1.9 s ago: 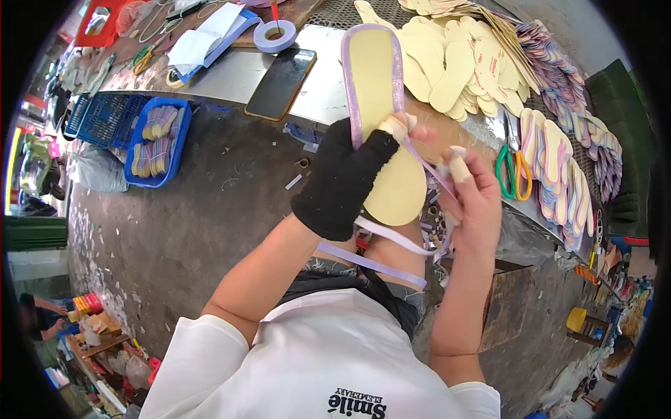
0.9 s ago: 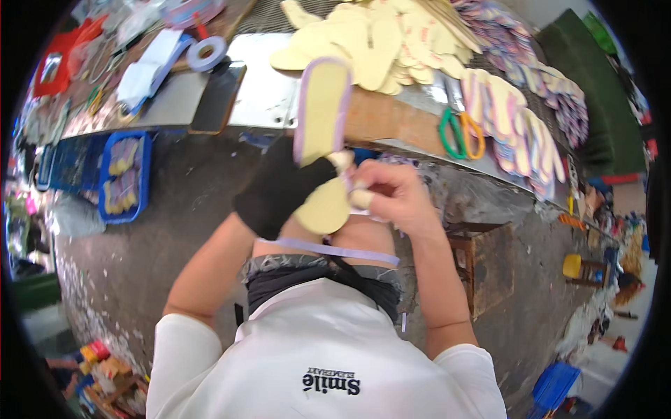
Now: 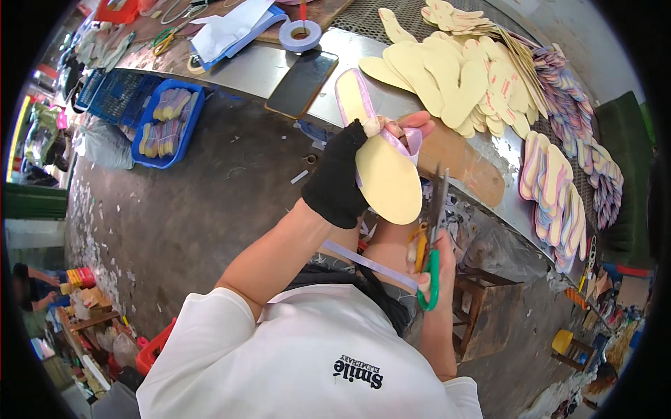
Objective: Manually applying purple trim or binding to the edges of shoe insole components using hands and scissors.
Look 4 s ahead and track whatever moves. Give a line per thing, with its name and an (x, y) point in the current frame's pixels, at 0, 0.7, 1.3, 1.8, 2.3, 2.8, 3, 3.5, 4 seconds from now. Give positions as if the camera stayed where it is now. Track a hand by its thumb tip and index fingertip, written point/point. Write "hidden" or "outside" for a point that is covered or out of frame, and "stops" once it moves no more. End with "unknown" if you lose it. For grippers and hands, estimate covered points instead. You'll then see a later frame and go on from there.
cream shoe insole: (377, 150) (387, 157) (404, 153) (413, 169) (423, 217) (426, 232) (429, 243) (421, 237) (431, 216)
green and orange scissors: (432, 241) (465, 209) (498, 176) stops
purple trim strip: (412, 145) (410, 158) (431, 187) (428, 202) (365, 183) (406, 200) (437, 160) (436, 163) (415, 203)
left hand: (379, 122)/(390, 136) (389, 138)/(401, 143) (423, 165)/(422, 162) (429, 170)/(425, 171) (439, 226)/(434, 217) (435, 155)/(439, 166) (444, 180)/(437, 184) (436, 181)/(430, 186) (435, 177)/(432, 192)
right hand: (408, 273)/(421, 239) (448, 223)/(460, 224) (434, 197)/(433, 208) (427, 215)/(435, 218) (463, 175)/(461, 193) (450, 200)/(433, 198) (435, 205)/(413, 204) (449, 195)/(447, 204) (462, 182)/(453, 195)

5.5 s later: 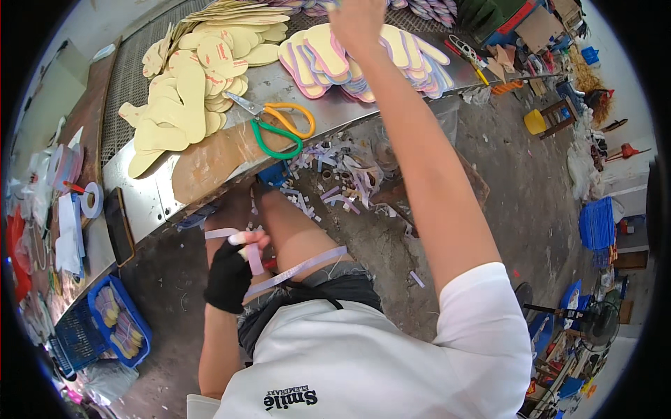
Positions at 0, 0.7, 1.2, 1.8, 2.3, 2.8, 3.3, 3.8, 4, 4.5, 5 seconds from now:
cream shoe insole: (169, 115) (169, 115) (174, 105) (154, 202) (129, 200) (156, 186) (138, 223) (145, 242) (149, 236) (169, 240) (158, 257)
purple trim strip: (253, 257) (198, 203) (193, 135) (203, 211) (231, 187) (328, 222) (249, 227) (229, 214) (243, 253) (244, 228) (209, 237)
left hand: (245, 251)/(250, 234) (192, 222)/(187, 213) (185, 148)/(182, 135) (196, 210)/(208, 198) (188, 209)/(189, 197) (199, 197)/(197, 184) (187, 234)/(181, 217) (128, 250)/(130, 220) (140, 236)/(134, 227) (169, 235)/(167, 221) (178, 246)/(175, 230)
right hand: (336, 8)/outside (225, 120)/(207, 107) (203, 115)/(199, 110) (231, 202)/(208, 191) (289, 141)/(291, 125) (416, 140)/(420, 128) (212, 200)/(207, 192) (214, 226)/(212, 218) (218, 221)/(212, 208) (228, 202)/(219, 185) (192, 221)/(192, 213)

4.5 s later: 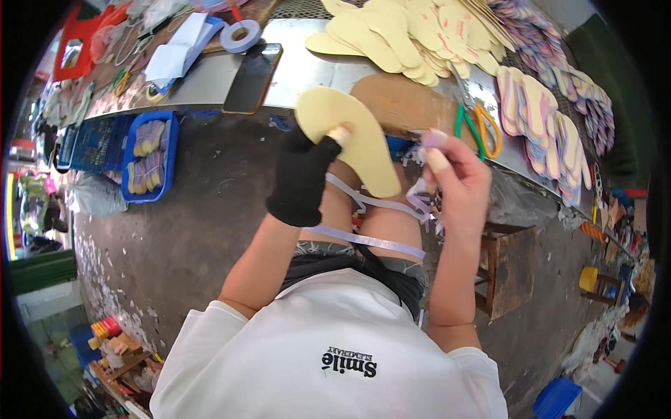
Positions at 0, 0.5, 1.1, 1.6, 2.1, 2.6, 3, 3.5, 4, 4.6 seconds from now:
cream shoe insole: (354, 138) (364, 147) (370, 151) (352, 144) (368, 139) (313, 113) (329, 114) (349, 115) (335, 106) (388, 189)
purple trim strip: (421, 186) (415, 173) (413, 203) (393, 144) (399, 129) (368, 148) (374, 155) (379, 157) (373, 148) (399, 179)
left hand: (342, 132)/(343, 117) (365, 152)/(367, 134) (373, 155)/(377, 135) (364, 117)/(373, 97) (380, 116)/(388, 99) (336, 96)/(354, 95) (366, 109)/(370, 104) (375, 116)/(372, 107) (342, 104)/(356, 100) (357, 204)/(362, 174)
right hand: (428, 155)/(428, 135) (413, 147)/(411, 139) (399, 154)/(407, 147) (406, 157)/(411, 149) (396, 160)/(399, 157) (388, 169)/(385, 163) (384, 180)/(387, 187) (370, 169)/(372, 178) (374, 160)/(376, 151) (391, 188)/(398, 176)

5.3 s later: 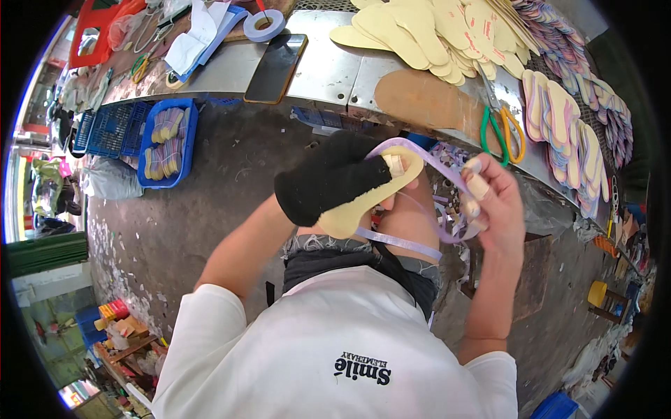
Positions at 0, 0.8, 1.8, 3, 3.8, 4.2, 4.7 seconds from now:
cream shoe insole: (372, 196) (403, 173) (365, 117) (356, 141) (372, 132) (383, 125) (396, 143)
green and orange scissors: (499, 118) (499, 118) (499, 118) (496, 168) (438, 190) (502, 120) (502, 120)
purple trim strip: (446, 171) (433, 145) (408, 149) (397, 138) (400, 101) (419, 146) (424, 171)
left hand: (404, 168)/(403, 181) (420, 139)/(426, 125) (371, 105)/(389, 101) (348, 104)/(363, 116) (366, 95)/(376, 110) (391, 115)/(401, 119) (408, 145)/(410, 137)
right hand: (468, 178)/(466, 174) (421, 166)/(424, 167) (419, 147)/(414, 146) (478, 186)/(493, 170) (425, 196)/(442, 190) (454, 142)/(454, 145) (418, 182)/(421, 187)

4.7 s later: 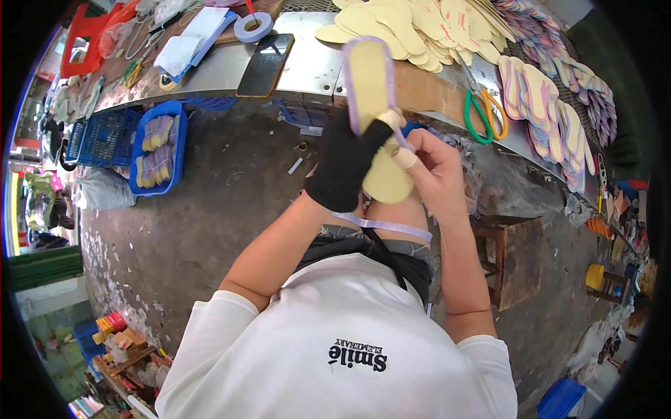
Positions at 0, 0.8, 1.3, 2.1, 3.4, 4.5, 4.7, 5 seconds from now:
cream shoe insole: (376, 118) (377, 151) (380, 151) (376, 152) (381, 180) (397, 192) stops
purple trim strip: (404, 141) (338, 137) (339, 136) (339, 138) (330, 139) (324, 147) (372, 176) (372, 177)
left hand: (387, 118)/(389, 113) (380, 145)/(383, 140) (389, 148)/(394, 150) (381, 144)/(386, 149) (395, 148)/(394, 158) (400, 157)/(400, 162) (393, 130)/(399, 141) (395, 127)/(398, 134)
right hand: (399, 151)/(403, 158) (531, 165)/(465, 110) (527, 175)/(463, 116) (437, 166)/(459, 129) (412, 128)/(414, 142) (421, 124)/(416, 132) (418, 125)/(417, 137) (416, 123)/(415, 138)

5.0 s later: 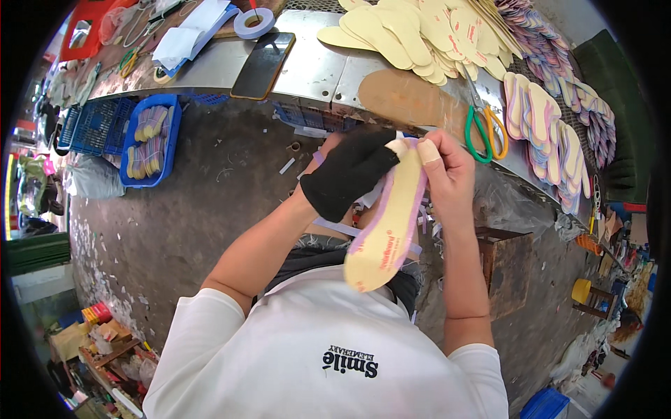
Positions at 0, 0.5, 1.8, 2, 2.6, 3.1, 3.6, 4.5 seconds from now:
cream shoe insole: (392, 215) (400, 192) (577, 153) (578, 180) hidden hidden hidden hidden
cream shoe insole: (406, 32) (406, 32) (406, 32) (406, 32) (406, 32) (406, 32) (409, 35) (409, 9)
purple trim strip: (369, 196) (367, 201) (378, 195) (391, 194) (358, 142) (335, 164) stops
left hand: (398, 146)/(400, 152) (392, 152)/(396, 157) (376, 161)/(373, 176) (378, 176)/(385, 167) (366, 94)/(367, 88) (390, 84)/(387, 77) (392, 88)/(395, 80) (392, 89)/(400, 67)
right hand: (420, 144)/(418, 158) (420, 145)/(417, 161) (580, 173)/(581, 170) (593, 178)/(596, 178) (525, 126)/(511, 112) (514, 53)/(460, 26) (428, 65)/(433, 49) (433, 27)/(433, 21)

